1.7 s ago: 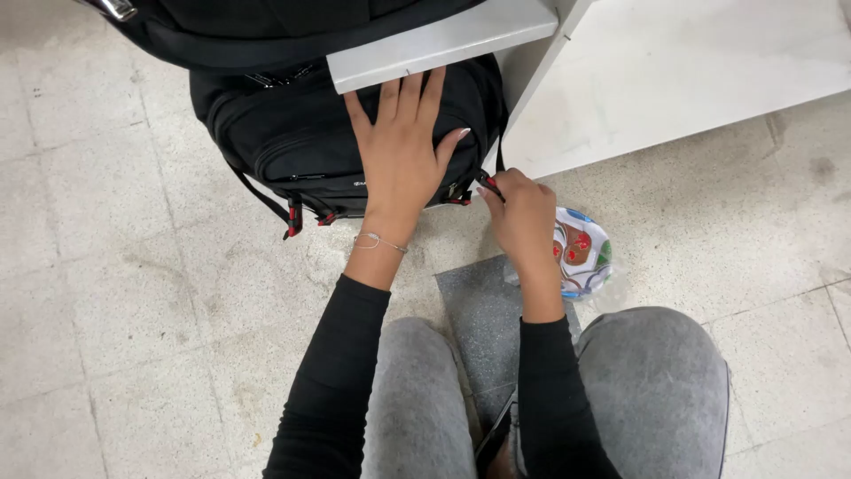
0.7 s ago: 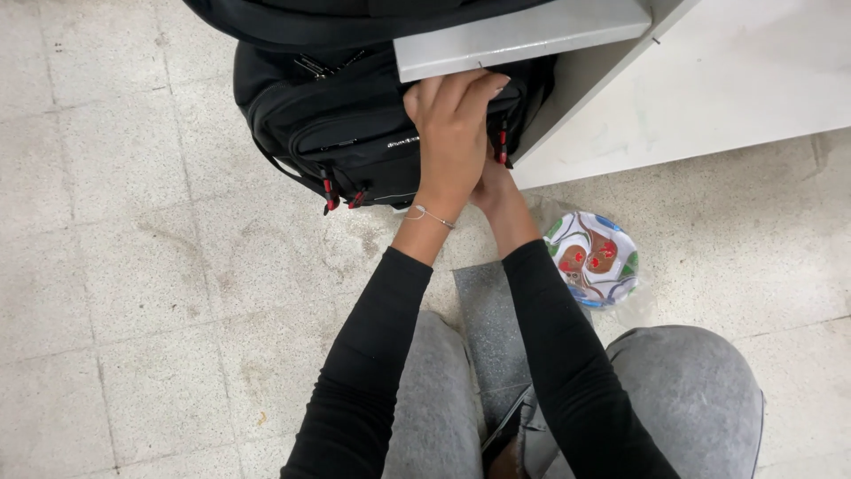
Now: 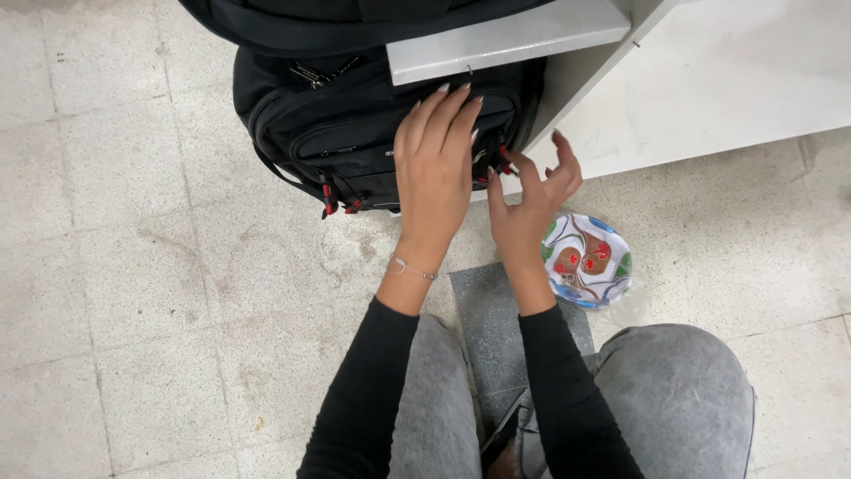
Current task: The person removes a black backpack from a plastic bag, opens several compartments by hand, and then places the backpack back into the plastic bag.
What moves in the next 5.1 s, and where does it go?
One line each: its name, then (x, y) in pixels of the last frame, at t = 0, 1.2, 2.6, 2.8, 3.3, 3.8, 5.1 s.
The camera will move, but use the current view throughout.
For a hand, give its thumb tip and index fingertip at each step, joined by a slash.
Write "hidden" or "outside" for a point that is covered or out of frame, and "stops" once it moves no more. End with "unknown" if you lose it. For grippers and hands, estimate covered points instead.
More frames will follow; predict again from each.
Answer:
small black backpack with red buckles: (376, 133) (417, 148) stops
left hand: (465, 131)/(479, 102) (626, 439)/(635, 382) unknown
right hand: (496, 167)/(503, 155) (695, 441)/(734, 351) unknown

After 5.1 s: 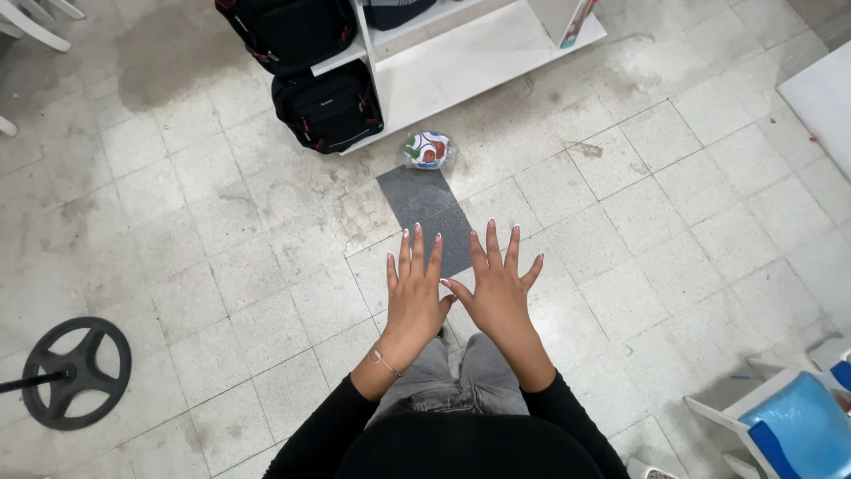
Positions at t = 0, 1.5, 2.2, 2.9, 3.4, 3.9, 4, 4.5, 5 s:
clear empty plastic bag: hidden outside outside outside outside outside (658, 11) (688, 77) (594, 120)
left hand: (452, 301)/(439, 240) outside outside outside outside outside outside outside/(848, 27) outside/(703, 37)
right hand: (444, 283)/(473, 237) outside outside outside outside outside outside outside (699, 21)/(686, 5)

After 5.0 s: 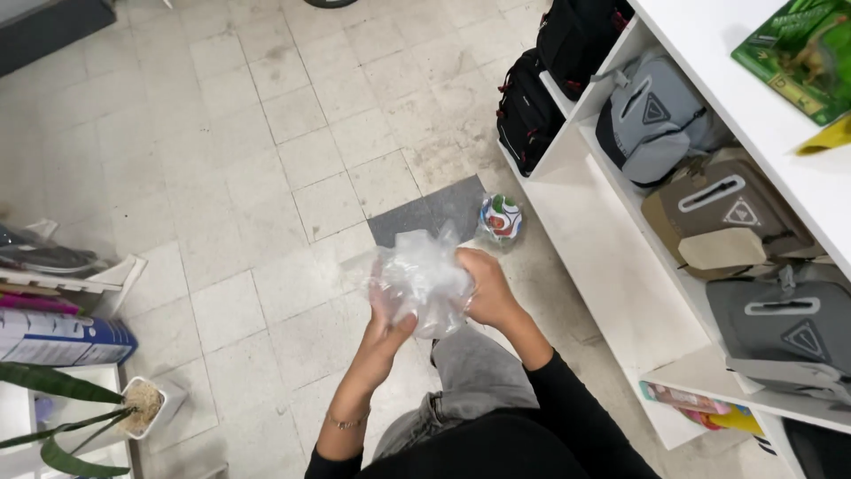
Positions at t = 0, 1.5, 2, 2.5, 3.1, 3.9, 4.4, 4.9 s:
small black backpack with red buckles: (528, 117) (528, 117) (528, 117) (535, 113) (537, 131) (540, 135) (538, 111) (538, 118)
clear empty plastic bag: (423, 279) (466, 73) (499, 122) (504, 133) stops
left hand: (422, 309)/(379, 254) outside (506, 58)/(509, 62) (514, 74)/(518, 72) (497, 84)/(497, 89) (509, 102)/(506, 109) (514, 52)/(517, 53) (507, 73)/(504, 78)
right hand: (430, 289)/(456, 281) (471, 21)/(479, 19) (503, 97)/(505, 96) (511, 102)/(524, 92) (507, 108)/(518, 101) stops

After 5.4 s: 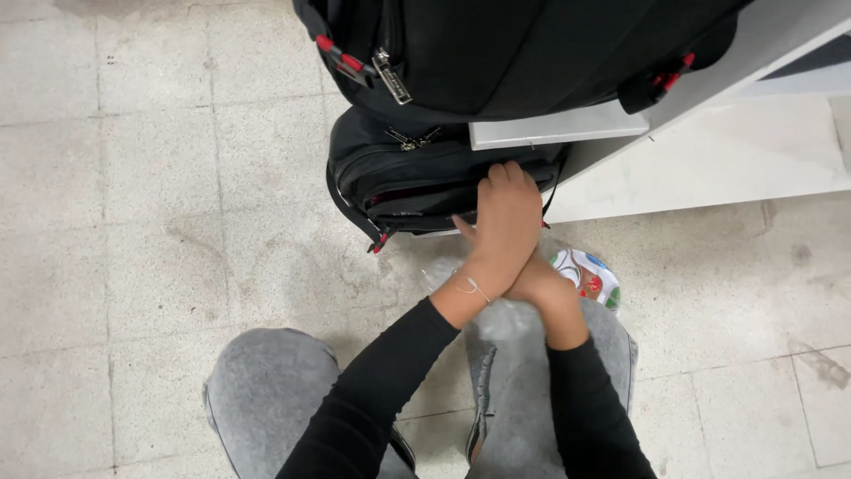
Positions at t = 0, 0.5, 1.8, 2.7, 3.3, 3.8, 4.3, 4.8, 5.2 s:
clear empty plastic bag: (499, 303) (557, 235) (447, 186) (422, 186) hidden hidden hidden hidden hidden
left hand: (524, 191)/(520, 195) (427, 234)/(420, 228) (412, 207)/(409, 205) (518, 165)/(504, 167) (358, 217)/(357, 227) (367, 225)/(367, 199) (367, 236)/(373, 215) (461, 287)/(465, 227) unknown
right hand: (491, 270)/(487, 244) (580, 229)/(611, 173) (451, 215)/(429, 200) (514, 191)/(529, 162) (523, 174)/(530, 169) (495, 186)/(498, 169) (492, 218)/(502, 191) (519, 333)/(524, 251) unknown

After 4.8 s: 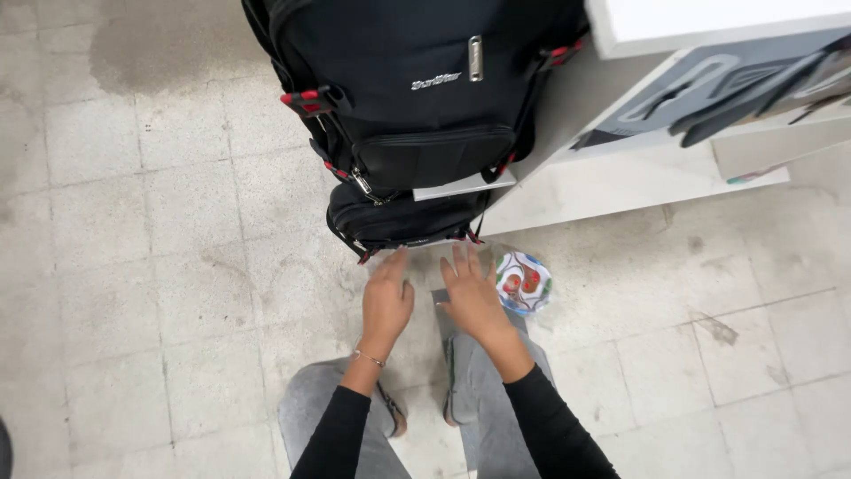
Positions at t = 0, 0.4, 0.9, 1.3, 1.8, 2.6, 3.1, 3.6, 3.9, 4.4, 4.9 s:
left hand: (407, 283)/(407, 250) outside/(529, 465) outside unknown
right hand: (442, 307)/(443, 261) outside/(617, 416) unknown

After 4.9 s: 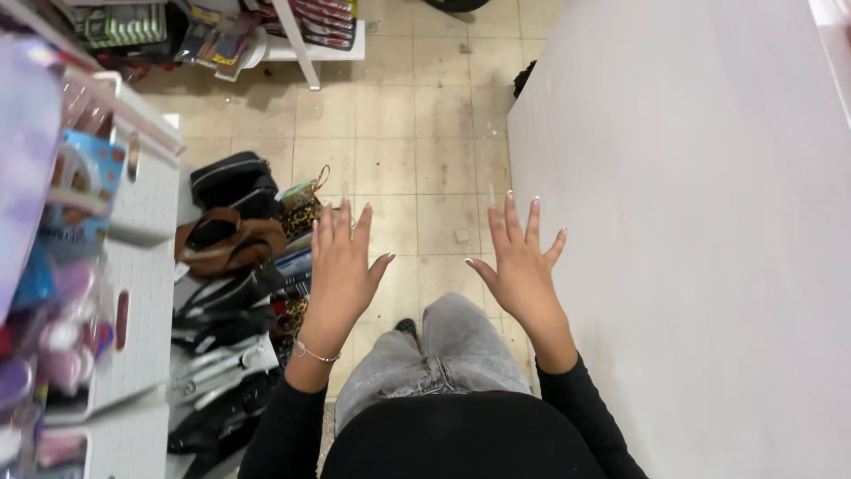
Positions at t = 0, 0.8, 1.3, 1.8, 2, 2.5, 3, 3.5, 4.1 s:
left hand: (391, 258)/(367, 209) outside outside outside outside outside outside outside outside
right hand: (468, 263)/(492, 211) outside outside outside outside outside outside outside outside

